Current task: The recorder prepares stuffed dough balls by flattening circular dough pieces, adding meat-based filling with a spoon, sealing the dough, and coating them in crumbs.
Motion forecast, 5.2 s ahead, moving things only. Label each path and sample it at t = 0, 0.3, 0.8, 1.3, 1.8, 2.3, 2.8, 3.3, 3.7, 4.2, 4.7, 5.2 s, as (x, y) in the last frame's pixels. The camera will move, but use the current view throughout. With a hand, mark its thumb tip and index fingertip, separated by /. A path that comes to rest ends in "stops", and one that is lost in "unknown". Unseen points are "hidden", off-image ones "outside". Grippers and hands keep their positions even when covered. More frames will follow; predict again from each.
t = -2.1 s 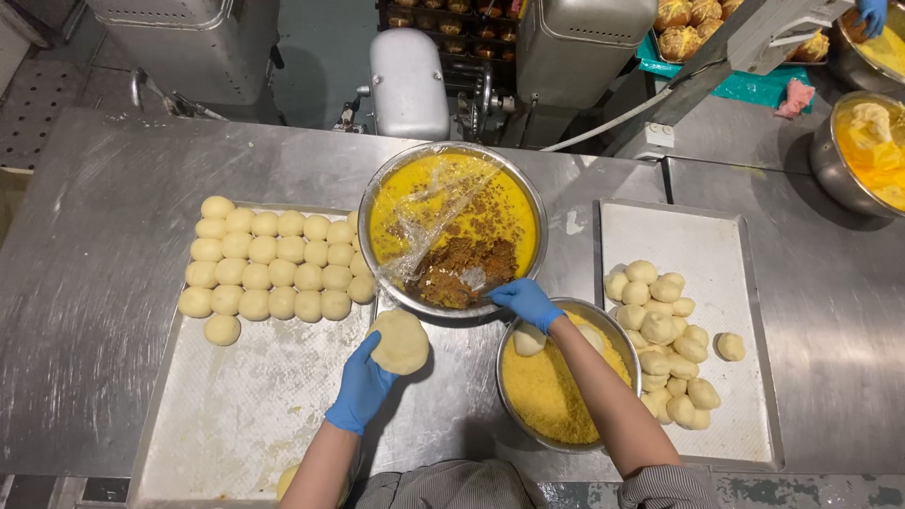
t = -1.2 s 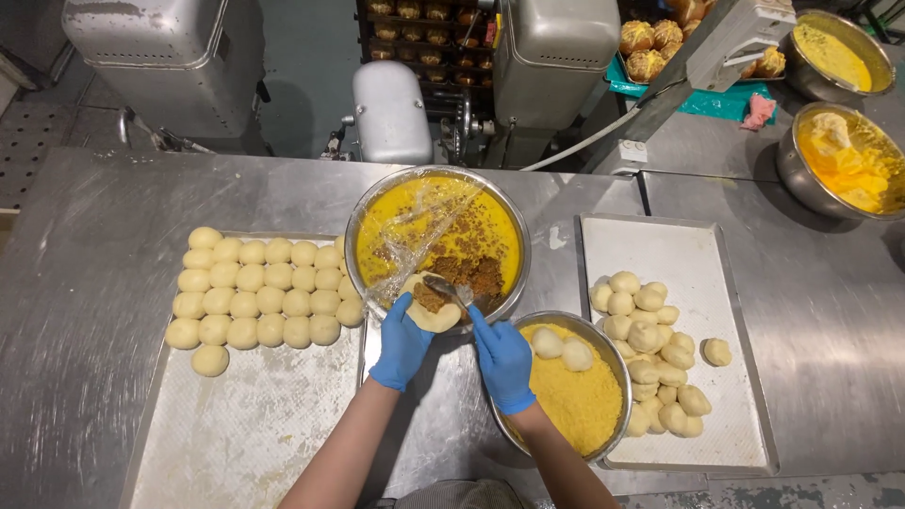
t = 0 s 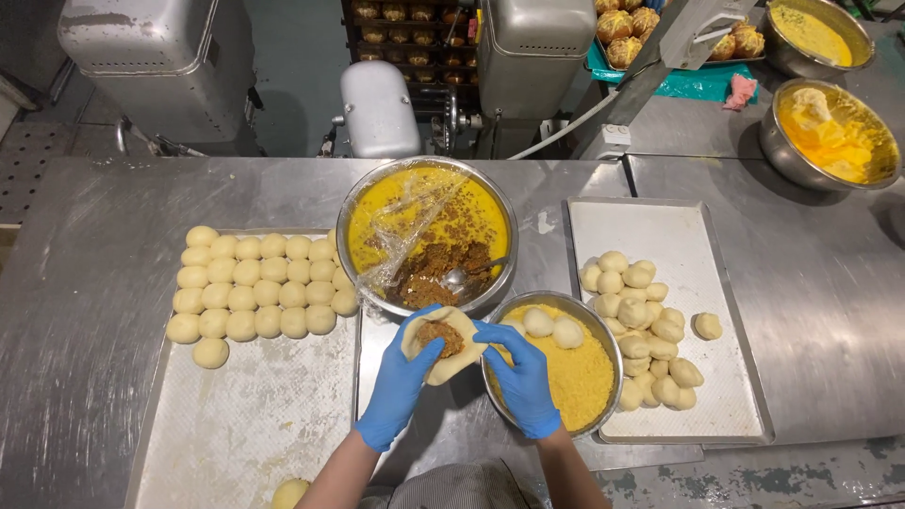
dough piece with meat filling: (443, 344) (459, 363) (463, 388) (461, 405) (475, 385) (479, 386) (488, 384) (490, 385) (490, 392) (484, 395) (482, 408) (475, 413)
left hand: (439, 345)/(437, 311) (458, 365)/(456, 323) (465, 383)/(465, 334) (457, 393)/(457, 351) (459, 379)/(467, 368) (474, 387)/(471, 361) (478, 383)/(479, 373) (490, 396)/(489, 372) (487, 387)/(485, 358) (476, 363)/(496, 357) (486, 363)/(505, 384) (489, 368)/(501, 394)
right hand: (484, 351)/(477, 338) (486, 366)/(480, 346) (483, 388)/(475, 372) (478, 405)/(471, 385) (493, 393)/(501, 358) (493, 399)/(490, 385) (489, 404)/(486, 390) (498, 391)/(507, 363) (493, 401)/(501, 394) (491, 399)/(494, 375) (492, 406)/(491, 386) (495, 415)/(482, 393)

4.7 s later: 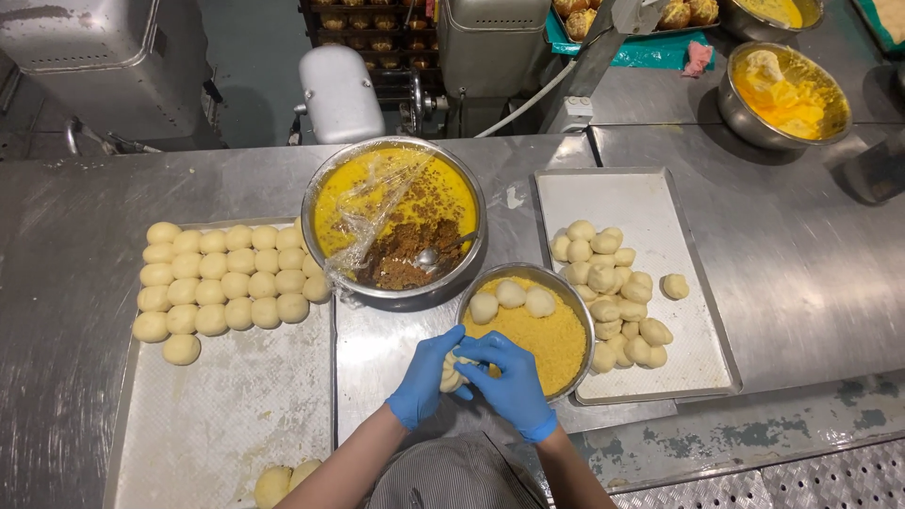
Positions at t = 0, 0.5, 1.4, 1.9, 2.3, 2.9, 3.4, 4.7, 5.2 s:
dough piece with meat filling: (454, 372) (447, 377) (456, 350) (455, 321) (471, 303) (485, 344) (488, 350) (478, 348) (461, 339)
left hand: (457, 329)/(477, 348) (460, 334)/(473, 358) (445, 319)/(468, 317) (431, 299)/(445, 286) (472, 294)/(473, 279) (464, 318)/(483, 304) (489, 338)/(464, 275) (340, 333)/(361, 315) (179, 347)/(181, 345)
right hand: (463, 367)/(461, 349) (466, 375)/(452, 356) (465, 343)/(465, 332) (473, 347)/(489, 296) (478, 368)/(496, 319) (494, 381)/(487, 355) (507, 334)/(480, 318) (473, 342)/(474, 329) (448, 332)/(449, 314)

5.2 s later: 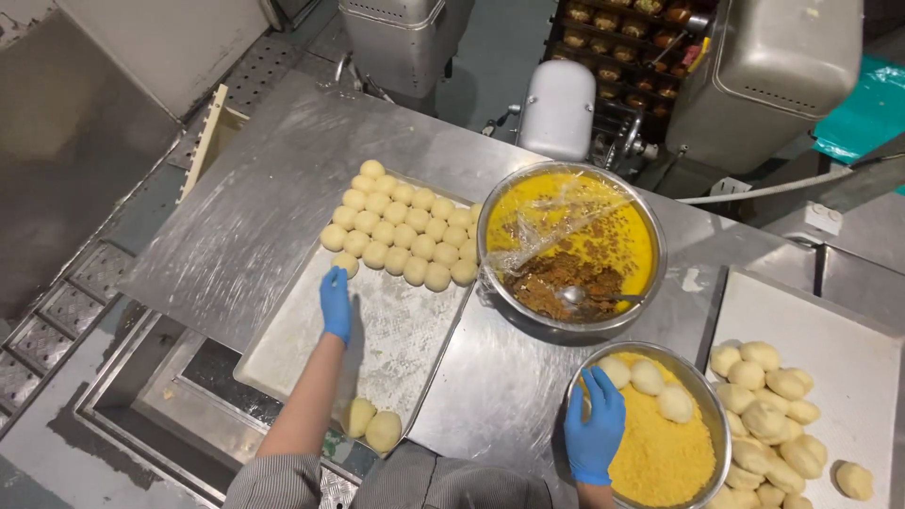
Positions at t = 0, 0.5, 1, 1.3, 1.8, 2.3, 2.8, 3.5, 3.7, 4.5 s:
pale round dough piece: (332, 238) (331, 231) (330, 216) (469, 347) (487, 383) (486, 376) (488, 363) (487, 378) (488, 370) (493, 370)
left hand: (342, 271)/(342, 269) (320, 223)/(328, 231) (336, 221)/(323, 221) (459, 347)/(454, 326) (475, 402)/(482, 388) (479, 412)/(485, 395) (475, 401)/(487, 367) (474, 394)/(492, 356) (469, 399)/(488, 354) (470, 430)/(481, 391)
right hand: (575, 391)/(585, 373) (524, 382)/(528, 362) (513, 385)/(514, 368) (497, 382)/(500, 364) (490, 400)/(490, 390) (492, 401)/(492, 384) (494, 396)/(493, 371) (498, 394)/(492, 353) (503, 404)/(495, 362) (485, 432)/(492, 391)

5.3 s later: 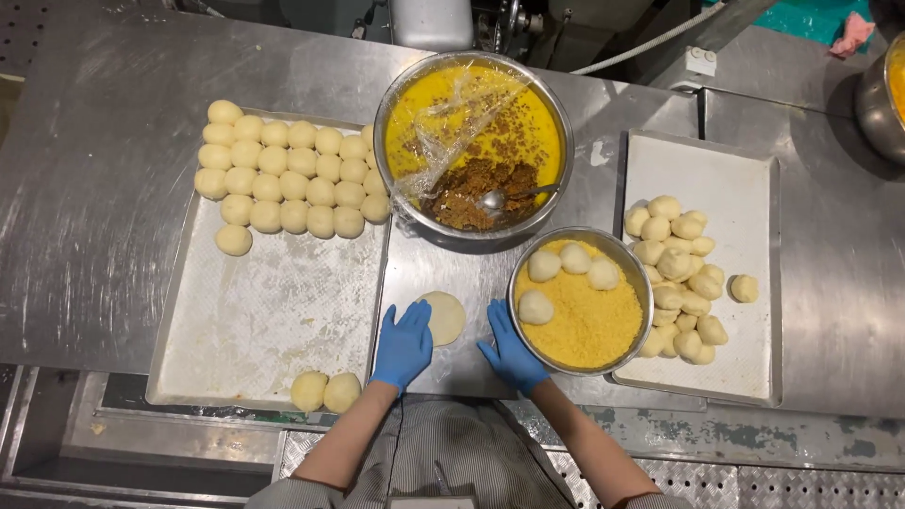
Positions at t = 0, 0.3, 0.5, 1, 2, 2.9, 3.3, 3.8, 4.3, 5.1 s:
pale round dough piece: (438, 318) (439, 312) (443, 314) (442, 320) (445, 317) (448, 322) (470, 348) (465, 305) (455, 280) (480, 290)
left hand: (428, 334)/(426, 307) (435, 338)/(433, 306) (435, 330)/(435, 300) (430, 341)/(434, 301) (448, 331)/(440, 306) (439, 288)/(436, 301) (463, 313)/(471, 309) (443, 269)/(441, 278) (441, 265)/(460, 260) (478, 284)/(479, 271)
right hand: (480, 343)/(492, 308) (455, 352)/(455, 316) (447, 338)/(448, 307) (449, 328)/(442, 292) unknown

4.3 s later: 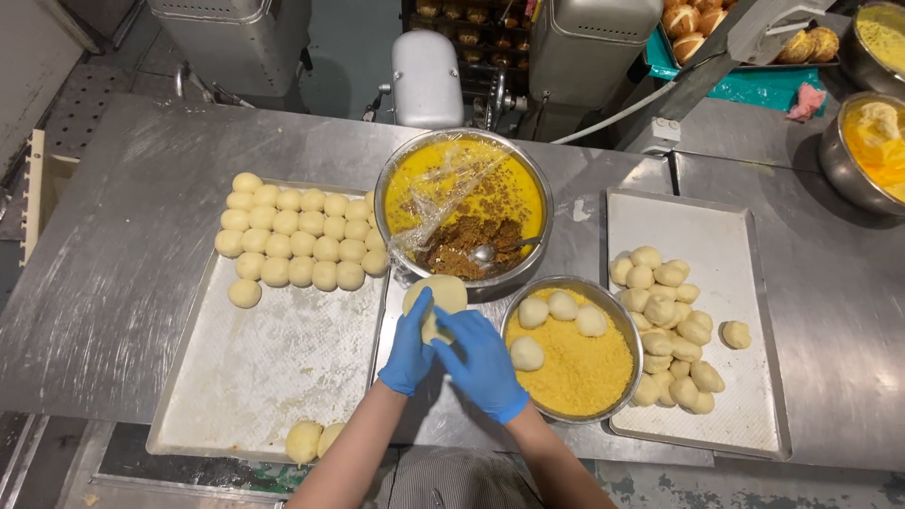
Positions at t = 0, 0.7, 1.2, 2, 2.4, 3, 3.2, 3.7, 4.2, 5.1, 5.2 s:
pale round dough piece: (436, 305) (459, 314) (448, 353) (423, 315) (417, 309) (410, 300) (408, 288) (445, 231) (397, 256) (397, 278) (404, 272)
metal spoon: (505, 249) (505, 249) (505, 249) (495, 238) (489, 247) (476, 255) (477, 263) (458, 237) (471, 240) (475, 269) (476, 266)
left hand: (424, 293)/(443, 291) (455, 305)/(457, 296) (413, 350)/(450, 314) (403, 314)/(429, 301) (394, 309)/(416, 299) (388, 302)/(408, 289) (386, 289)/(405, 276) (420, 228)/(446, 217) (375, 251)/(392, 239) (373, 275)/(391, 263) (380, 268)/(398, 256)
right hand: (437, 341)/(443, 310) (482, 296)/(474, 294) (453, 344)/(452, 319) (501, 230)/(501, 224) (507, 235)/(509, 236) (489, 254)/(485, 250) (490, 253)/(487, 252) (484, 256)/(478, 232) (480, 236)/(478, 231) (484, 261)/(481, 261) (487, 257)/(481, 257)

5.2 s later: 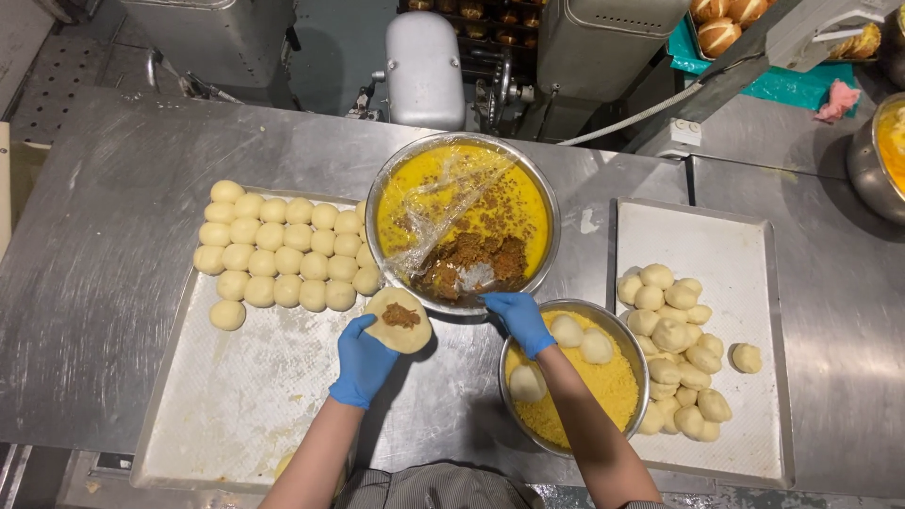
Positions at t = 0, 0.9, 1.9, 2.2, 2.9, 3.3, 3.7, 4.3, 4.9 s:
pale round dough piece: (397, 320) (429, 285) (433, 358) (443, 376) (461, 411) (458, 422) (468, 418) (482, 403) (483, 403)
metal spoon: (475, 298) (445, 290) (505, 276) stops
left hand: (371, 318)/(392, 300) (409, 276)/(427, 262) (438, 358)/(433, 324) (444, 377)/(442, 342) (460, 418)/(464, 367) (456, 418)/(455, 368) (457, 407)/(469, 388) (465, 397)/(472, 389) (475, 401)/(473, 386)
right hand: (488, 301)/(482, 298) (475, 330)/(471, 304) (468, 370)/(469, 356) (470, 389)/(469, 363) (476, 418)/(470, 401) (470, 427)/(464, 412) (491, 422)/(496, 396) (502, 419)/(508, 396) (494, 416)/(493, 403)

